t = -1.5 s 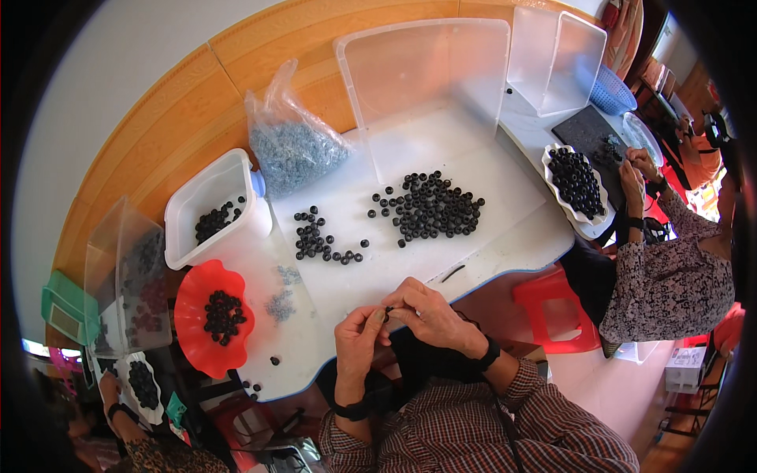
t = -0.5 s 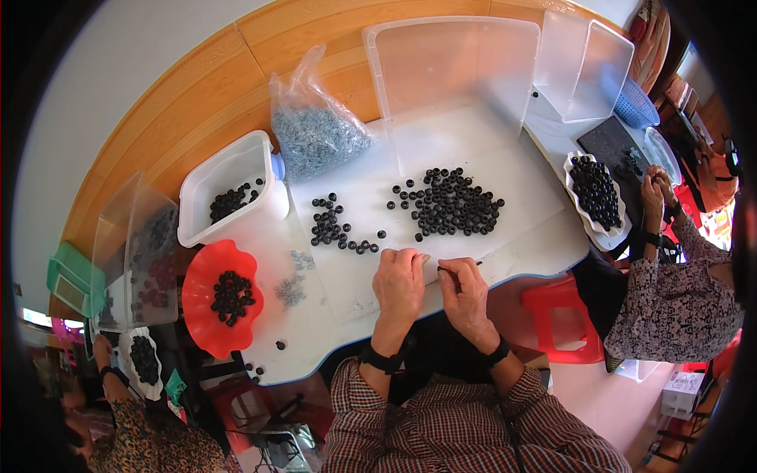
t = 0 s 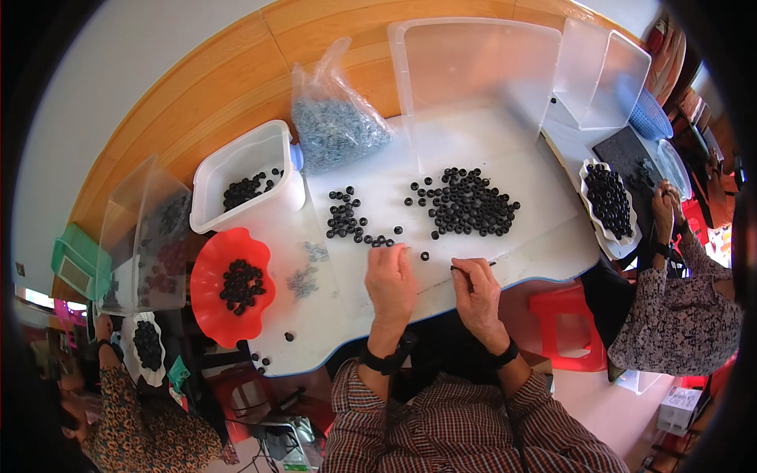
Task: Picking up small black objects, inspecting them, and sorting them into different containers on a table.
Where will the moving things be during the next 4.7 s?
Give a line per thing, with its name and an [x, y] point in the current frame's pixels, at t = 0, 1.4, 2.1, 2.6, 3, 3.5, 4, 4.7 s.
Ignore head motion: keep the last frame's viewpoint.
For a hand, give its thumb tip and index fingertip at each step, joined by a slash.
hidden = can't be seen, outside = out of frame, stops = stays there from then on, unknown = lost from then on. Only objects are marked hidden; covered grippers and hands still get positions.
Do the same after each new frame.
black round bead: hidden hidden hidden hidden [381, 250] [384, 259] [400, 283] [397, 287]
left hand: [404, 252]/[405, 245] [388, 254]/[390, 226] [350, 240]/[348, 217] [374, 250]/[372, 242] [385, 252]/[378, 248] [389, 262]/[384, 251] [392, 283]/[398, 270] [389, 286]/[395, 277]

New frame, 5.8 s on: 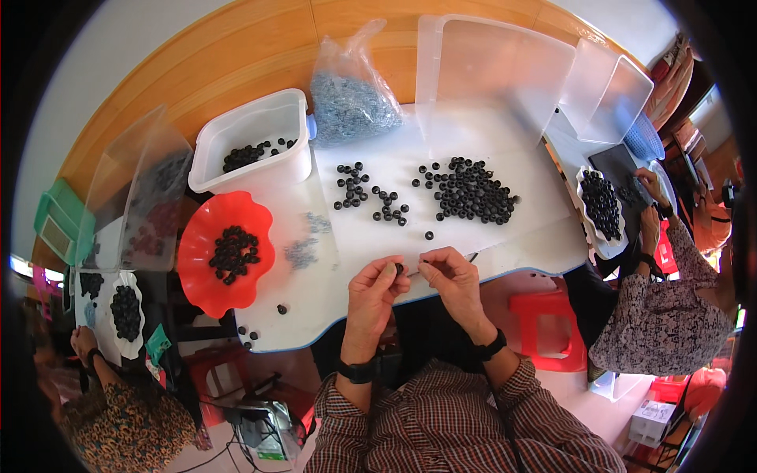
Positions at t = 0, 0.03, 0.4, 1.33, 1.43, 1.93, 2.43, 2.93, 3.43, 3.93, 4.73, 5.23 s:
black round bead: [399, 268] [398, 269] [398, 285] [333, 300] [332, 299] [339, 292] [347, 293] [348, 296] [347, 293] [354, 293] stops
left hand: [390, 266]/[398, 259] [389, 266]/[398, 259] [387, 281]/[398, 273] [323, 299]/[332, 289] [323, 297]/[331, 288] [330, 291]/[338, 282] [342, 294]/[346, 283] [340, 295]/[348, 284] [335, 292]/[345, 283] [342, 292]/[353, 282] [343, 292]/[355, 283] [349, 293]/[358, 282]
right hand: [423, 267]/[424, 257] [422, 267]/[423, 258] [403, 266]/[401, 260] [344, 267]/[344, 262] [344, 268]/[344, 264] [349, 292]/[348, 286] [354, 297]/[355, 290] [357, 292]/[358, 292] [363, 298]/[361, 287] [369, 299]/[366, 289] stops

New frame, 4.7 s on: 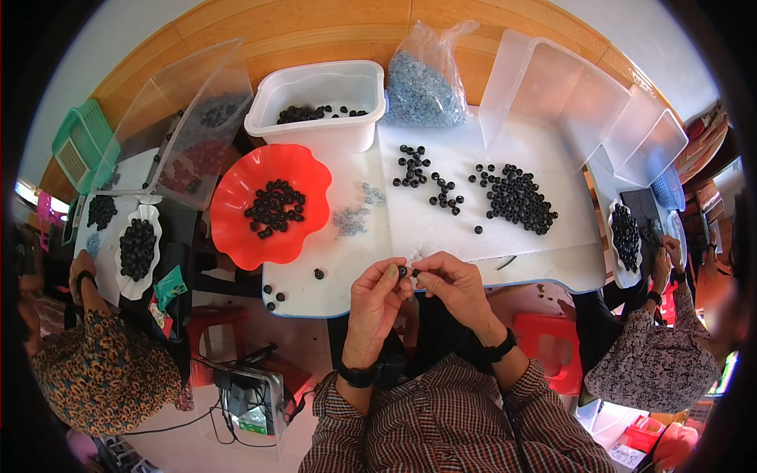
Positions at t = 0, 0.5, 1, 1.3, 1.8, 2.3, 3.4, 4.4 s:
black round bead: [402, 271] [406, 272] [409, 272] [409, 274] hidden hidden [342, 243] hidden
left hand: [390, 267]/[403, 261] [395, 269]/[406, 261] [399, 270]/[408, 262] [399, 270]/[409, 262] [404, 274]/[406, 263] [411, 277]/[409, 265] [331, 245]/[338, 230] [392, 176]/[391, 176]
right hand: [422, 278]/[417, 267] [420, 276]/[418, 269] [420, 276]/[418, 266] [420, 275]/[418, 267] [421, 279]/[417, 271] [420, 286]/[416, 275] [427, 279]/[421, 271] [439, 253]/[437, 249]

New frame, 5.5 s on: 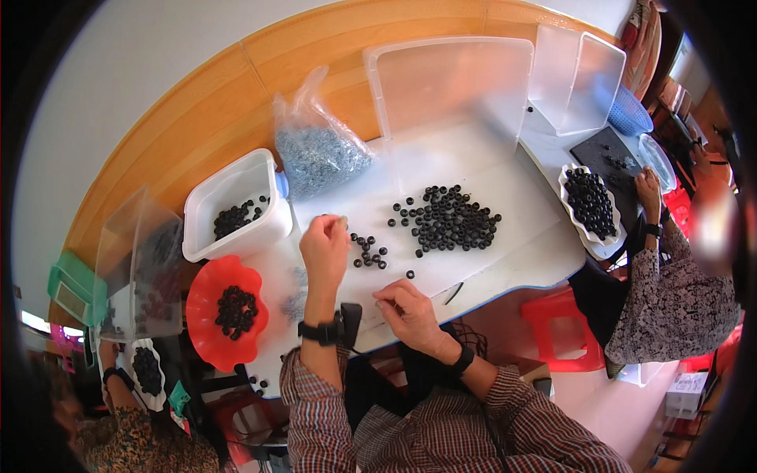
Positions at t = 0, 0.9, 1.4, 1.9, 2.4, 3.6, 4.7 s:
left hand: [342, 222]/[338, 224] [369, 299]/[374, 297] [371, 301]/[375, 301] [370, 300]/[371, 303] [360, 289]/[356, 290] [365, 300]/[369, 297] [367, 300]/[365, 296]
right hand: [384, 303]/[380, 298] [384, 308]/[380, 299] [384, 306]/[381, 297] [386, 308]/[381, 297] [387, 303]/[382, 291] [384, 306]/[377, 296] [470, 237]/[474, 239]

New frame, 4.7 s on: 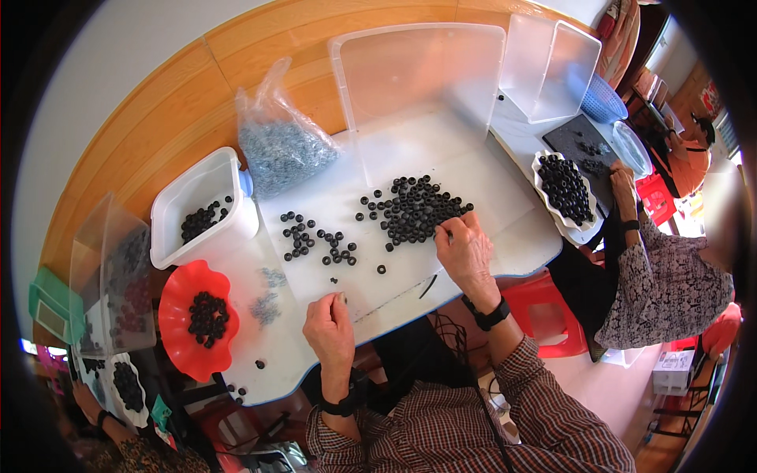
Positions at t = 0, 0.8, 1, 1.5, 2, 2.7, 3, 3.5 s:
black round bead: hidden hidden [436, 226] [443, 234] [394, 295] [389, 316] [393, 315] [398, 310]
left hand: [339, 299]/[336, 295] [338, 299]/[335, 295] [338, 298]/[335, 295] [338, 298]/[336, 296] [372, 309]/[367, 297] [381, 315]/[384, 309] [384, 312]/[387, 308] [393, 316]/[393, 308]
right hand: [443, 229]/[446, 231] [438, 229]/[442, 228] [437, 230]/[441, 228] [436, 233]/[442, 228] [400, 301]/[403, 291] [397, 321]/[394, 308] [398, 320]/[396, 310] [406, 314]/[401, 306]

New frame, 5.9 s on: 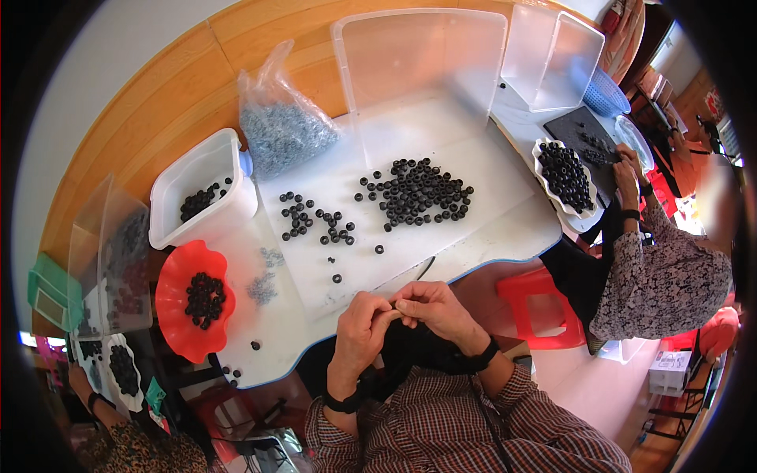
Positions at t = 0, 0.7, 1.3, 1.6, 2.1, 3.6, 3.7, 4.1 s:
black round bead: [394, 305] [391, 301] [390, 302] [390, 303] [387, 299] [367, 310] [365, 312] [308, 327]
left hand: [392, 310]/[385, 307] [387, 303]/[383, 300] [387, 305]/[380, 305] [387, 307]/[380, 309] [378, 302]/[376, 304] [360, 316]/[360, 302] [363, 319]/[361, 303] [306, 331]/[307, 320]
right hand: [401, 301]/[393, 303] [398, 303]/[391, 298] [398, 303]/[389, 299] [398, 303]/[389, 302] [396, 302]/[390, 292] [378, 310]/[373, 302] [375, 313]/[370, 306] [323, 315]/[323, 312]

